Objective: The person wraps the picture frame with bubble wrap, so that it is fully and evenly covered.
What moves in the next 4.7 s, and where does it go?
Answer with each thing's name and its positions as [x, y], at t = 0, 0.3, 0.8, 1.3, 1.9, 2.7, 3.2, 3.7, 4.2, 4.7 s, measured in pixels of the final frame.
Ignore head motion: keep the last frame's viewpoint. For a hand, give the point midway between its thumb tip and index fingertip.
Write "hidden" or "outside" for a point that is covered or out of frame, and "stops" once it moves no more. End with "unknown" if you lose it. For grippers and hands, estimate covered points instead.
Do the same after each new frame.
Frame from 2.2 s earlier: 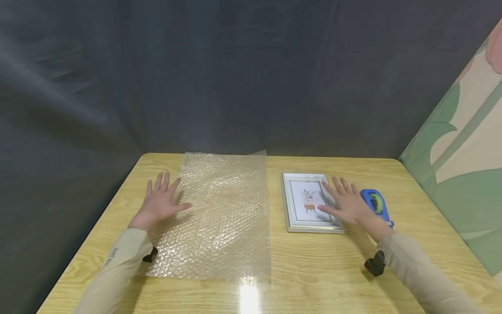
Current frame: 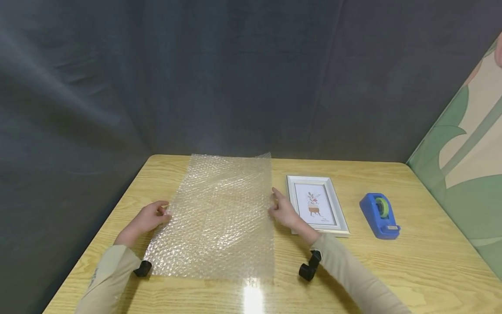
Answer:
left hand: [175, 210] [176, 208] [181, 200] [177, 206] [163, 232] [154, 218] [154, 218] [155, 206] [235, 188] [286, 189]
right hand: [277, 199] [277, 198] [282, 206] [285, 202] [287, 192] [282, 198] [283, 202] [286, 197] [304, 190] [326, 185]

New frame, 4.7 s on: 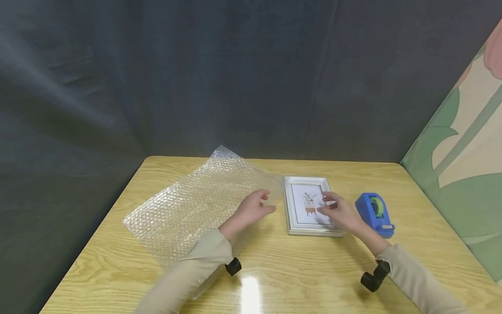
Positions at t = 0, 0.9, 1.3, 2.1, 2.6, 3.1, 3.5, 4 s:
white picture frame: [312, 205] [313, 205] [315, 211] [319, 212] [313, 199] [283, 191] [257, 190] [233, 196]
left hand: [279, 199] [297, 213] [298, 216] [304, 213] [297, 201] [266, 194] [238, 192] [216, 197]
right hand: [326, 201] [340, 205] [342, 211] [347, 215] [343, 201] [314, 193] [288, 195] [264, 202]

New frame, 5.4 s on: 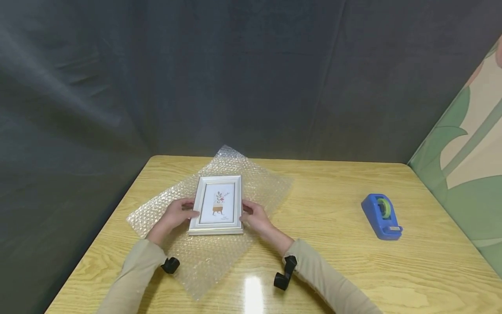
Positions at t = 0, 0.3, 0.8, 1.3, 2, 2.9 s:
left hand: [203, 207] [203, 207] [205, 217] [204, 216] [200, 213] [199, 214]
right hand: [245, 211] [246, 211] [244, 219] [244, 217] [242, 224] [219, 261]

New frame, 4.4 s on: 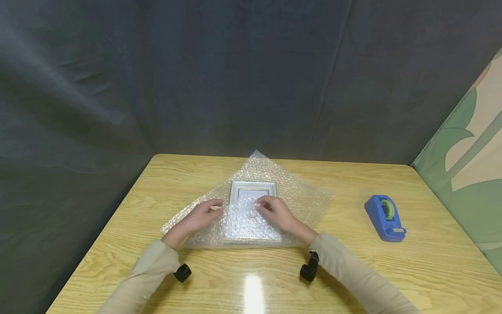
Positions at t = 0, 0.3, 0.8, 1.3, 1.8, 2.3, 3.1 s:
left hand: [229, 206] [232, 208] [237, 213] [238, 214] [238, 214] [242, 219] [244, 220]
right hand: [261, 207] [262, 207] [263, 207] [263, 213] [269, 215] [274, 219] [281, 173]

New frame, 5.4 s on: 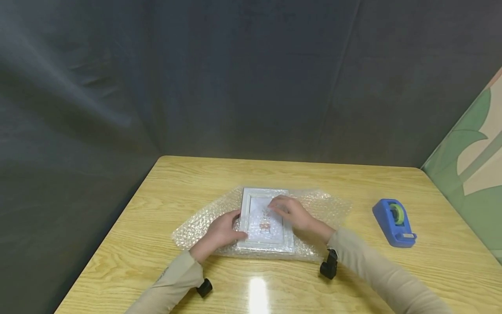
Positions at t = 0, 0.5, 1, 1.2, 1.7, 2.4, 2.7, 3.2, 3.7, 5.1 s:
left hand: [250, 222] [250, 223] [250, 222] [250, 222] [258, 215] [273, 218] [272, 218] unknown
right hand: [276, 208] [275, 213] [274, 222] [274, 222] [276, 219] [277, 217] [294, 210] [352, 201] [357, 203] [307, 193]

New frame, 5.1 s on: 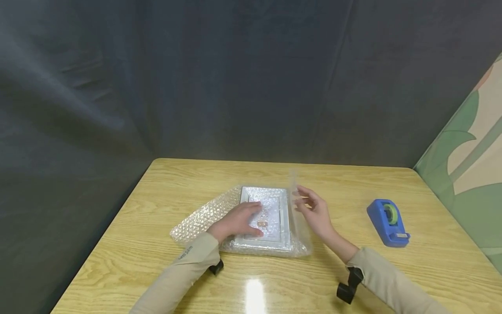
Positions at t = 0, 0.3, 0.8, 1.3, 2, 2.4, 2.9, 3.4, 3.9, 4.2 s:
right hand: [303, 195] [285, 198] [275, 204] [270, 211] [267, 215] [273, 212] [286, 211] [273, 215] stops

